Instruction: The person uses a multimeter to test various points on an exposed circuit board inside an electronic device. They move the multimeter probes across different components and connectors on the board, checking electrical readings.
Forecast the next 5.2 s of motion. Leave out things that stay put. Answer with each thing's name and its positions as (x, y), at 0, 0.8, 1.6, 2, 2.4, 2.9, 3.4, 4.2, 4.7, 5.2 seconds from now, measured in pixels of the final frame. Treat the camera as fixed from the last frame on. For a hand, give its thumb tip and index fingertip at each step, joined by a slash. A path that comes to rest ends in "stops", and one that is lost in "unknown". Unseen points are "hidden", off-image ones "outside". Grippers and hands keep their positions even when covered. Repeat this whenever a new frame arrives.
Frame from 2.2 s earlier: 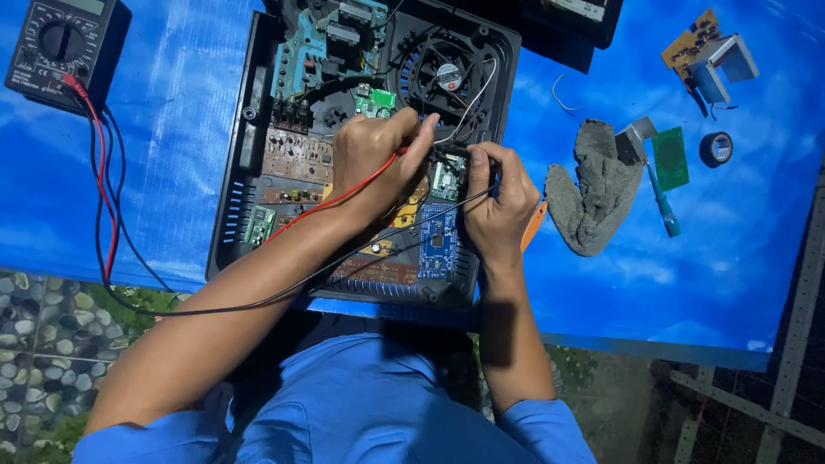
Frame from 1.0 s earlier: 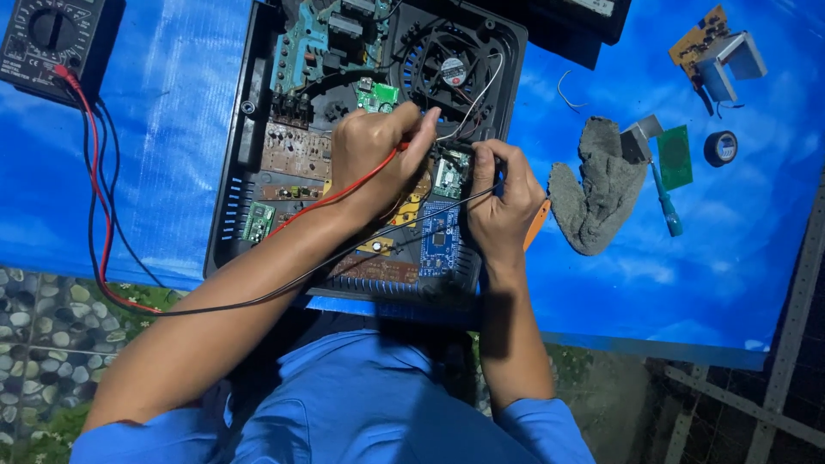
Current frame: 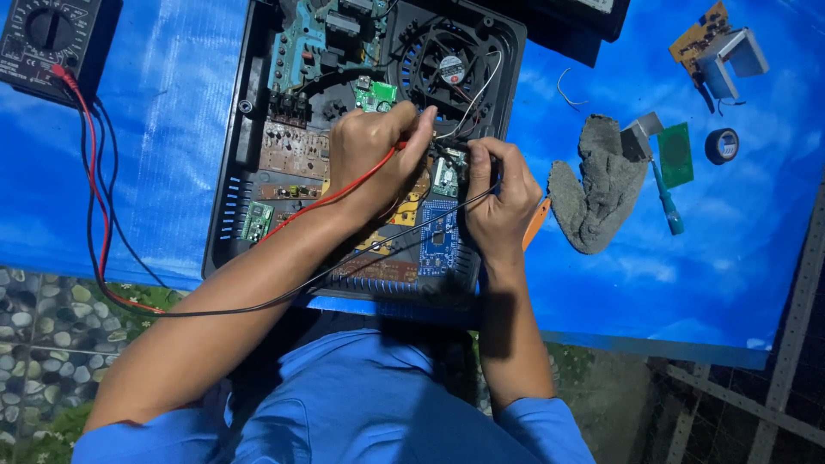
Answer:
right hand: (483, 144)/(470, 144) (481, 144)/(468, 144) (481, 146)/(469, 146) (481, 147)/(468, 146) (478, 147)/(467, 148) (474, 149)/(463, 147) (475, 150)/(465, 149) (468, 151)/(469, 148) stops

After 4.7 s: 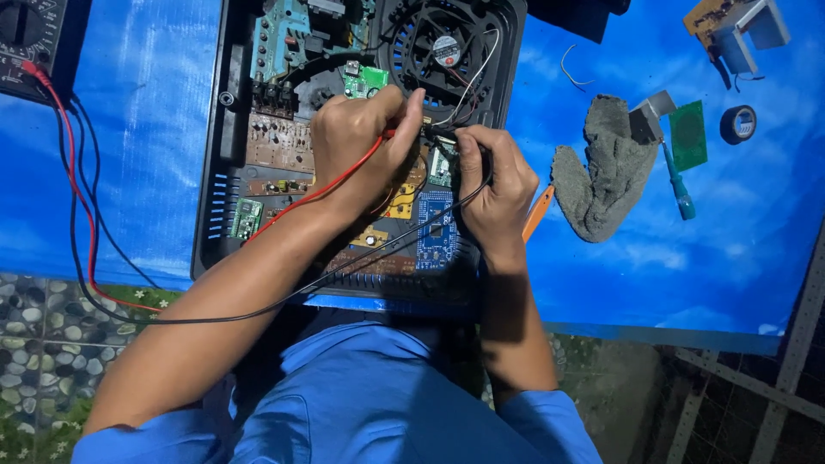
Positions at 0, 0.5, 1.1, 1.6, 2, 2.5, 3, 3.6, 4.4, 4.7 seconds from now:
red multimeter probe: (389, 133) (388, 132) (387, 131) (386, 131) (362, 117) (346, 112) (353, 114) stops
black multimeter probe: (458, 135) (457, 135) (457, 135) (457, 135) (456, 136) (448, 137) (433, 137) (427, 140) stops
left hand: (415, 94)/(402, 127) (414, 93)/(399, 129) (415, 92)/(397, 130) (412, 92)/(394, 130) (390, 69)/(381, 115) (371, 70)/(364, 108) (378, 73)/(364, 111) stops
right hand: (460, 138)/(462, 131) (461, 138)/(463, 131) (461, 139)/(463, 132) (461, 140)/(463, 133) (460, 139)/(463, 132) (454, 141)/(457, 133) (443, 146)/(443, 132) (434, 149)/(436, 138) stops

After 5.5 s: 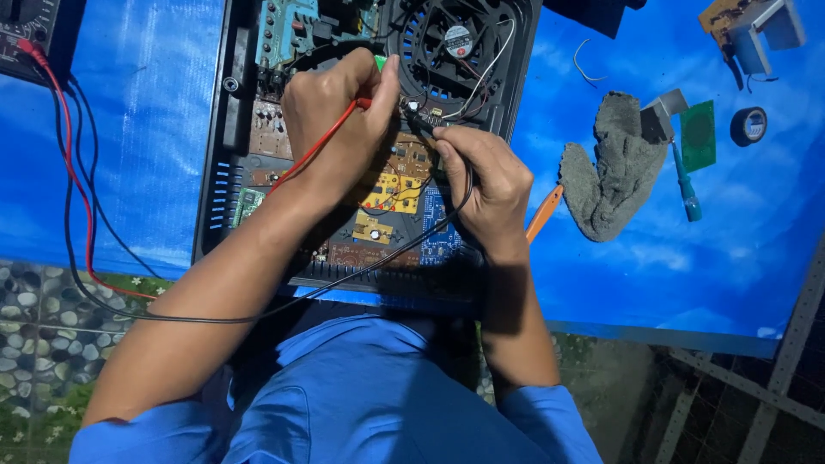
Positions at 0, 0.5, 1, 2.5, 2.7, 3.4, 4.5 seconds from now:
red multimeter probe: (365, 102) (365, 101) (364, 101) (364, 100) (363, 99) (362, 98) (255, 110)
black multimeter probe: (433, 134) (433, 134) (432, 134) (430, 135) (429, 135) (430, 135) (414, 134)
left hand: (392, 61)/(376, 97) (392, 60)/(377, 97) (390, 59)/(377, 95) (390, 57)/(374, 98) (389, 56)/(374, 95) (391, 54)/(374, 95) (263, 49)/(263, 99)

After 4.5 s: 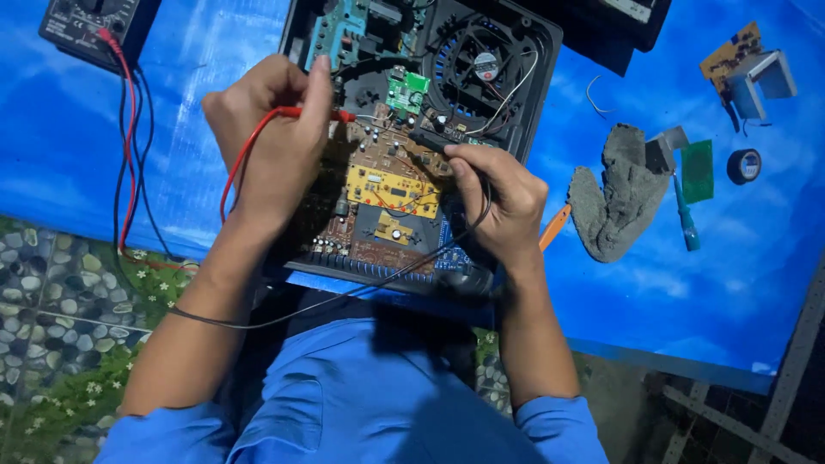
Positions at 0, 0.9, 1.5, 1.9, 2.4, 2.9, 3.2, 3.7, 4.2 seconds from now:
red multimeter probe: (309, 113) (328, 81) (328, 84) (328, 87) (328, 88) (329, 87) (323, 94) (304, 176) (314, 214)
black multimeter probe: (445, 147) (410, 100) (410, 103) (409, 104) (411, 105) (410, 106) (433, 104) (494, 222) (471, 261)
left hand: (324, 62)/(317, 105) (348, 46)/(336, 79) (347, 49)/(337, 86) (349, 51)/(336, 88) (349, 52)/(337, 88) (348, 49)/(338, 86) (346, 52)/(339, 95) (311, 123)/(302, 173) (306, 174)/(302, 209)
right hand: (454, 162)/(455, 149) (421, 100)/(417, 89) (419, 103)/(416, 92) (419, 103)/(416, 92) (419, 108)/(415, 95) (418, 107)/(415, 93) (442, 108)/(441, 95) (502, 229)/(503, 222) (478, 273)/(485, 267)

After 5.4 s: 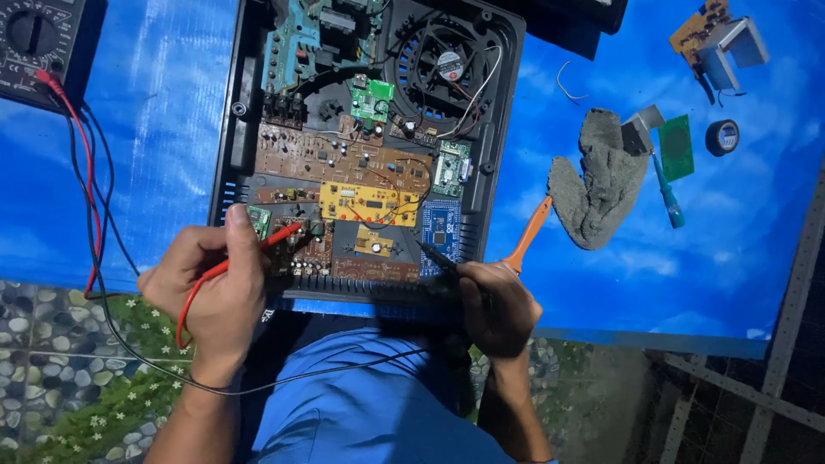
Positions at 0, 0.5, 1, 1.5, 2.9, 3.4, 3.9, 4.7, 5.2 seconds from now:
red multimeter probe: (258, 246) (247, 247) (237, 247) (236, 245) (133, 336) (184, 360) (177, 357) (176, 362) hidden
black multimeter probe: (451, 267) (442, 265) (433, 266) (431, 267) hidden hidden hidden hidden hidden
left hand: (237, 212)/(239, 250) (224, 211)/(232, 250) (211, 212)/(220, 251) (211, 213)/(219, 247) (73, 313)/(98, 347) (166, 330)/(174, 354) (176, 320)/(182, 346) (186, 343)/(188, 362) (211, 352)/(202, 358)
right hand: (461, 278)/(465, 272) (454, 277)/(458, 270) (446, 277)/(450, 271) (444, 281)/(454, 271) (282, 387)/(277, 372) (252, 380)/(253, 365) (246, 368)/(244, 356) (247, 338)/(218, 327) (243, 332)/(227, 322)

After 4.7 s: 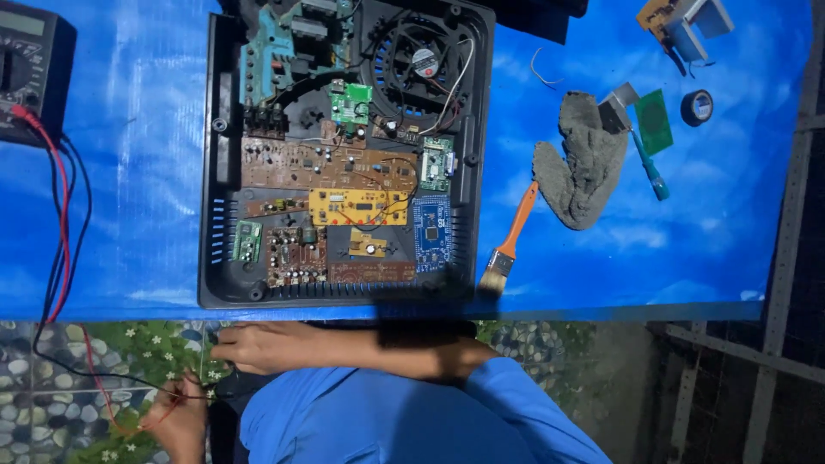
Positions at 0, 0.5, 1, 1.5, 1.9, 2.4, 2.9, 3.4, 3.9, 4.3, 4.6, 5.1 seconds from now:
soldering iron: hidden hidden hidden outside outside outside outside outside (230, 317) (278, 334) (373, 286) (406, 84)
left hand: (184, 373)/(187, 393) (210, 380)/(201, 388) (192, 356)/(186, 367) outside outside outside outside outside (238, 313)/(248, 346) (269, 300)/(275, 331) (197, 189)/(202, 240) (189, 3)/(179, 50)
right hand: (245, 360)/(214, 352) (240, 355)/(222, 346) (269, 337)/(257, 328) (298, 331)/(288, 323) (292, 373)/(286, 363) (295, 372)/(283, 359) (302, 369)/(286, 350) (297, 390)/(281, 378) (268, 348)/(252, 342) (283, 321)/(262, 281) (346, 233)/(348, 190) outside

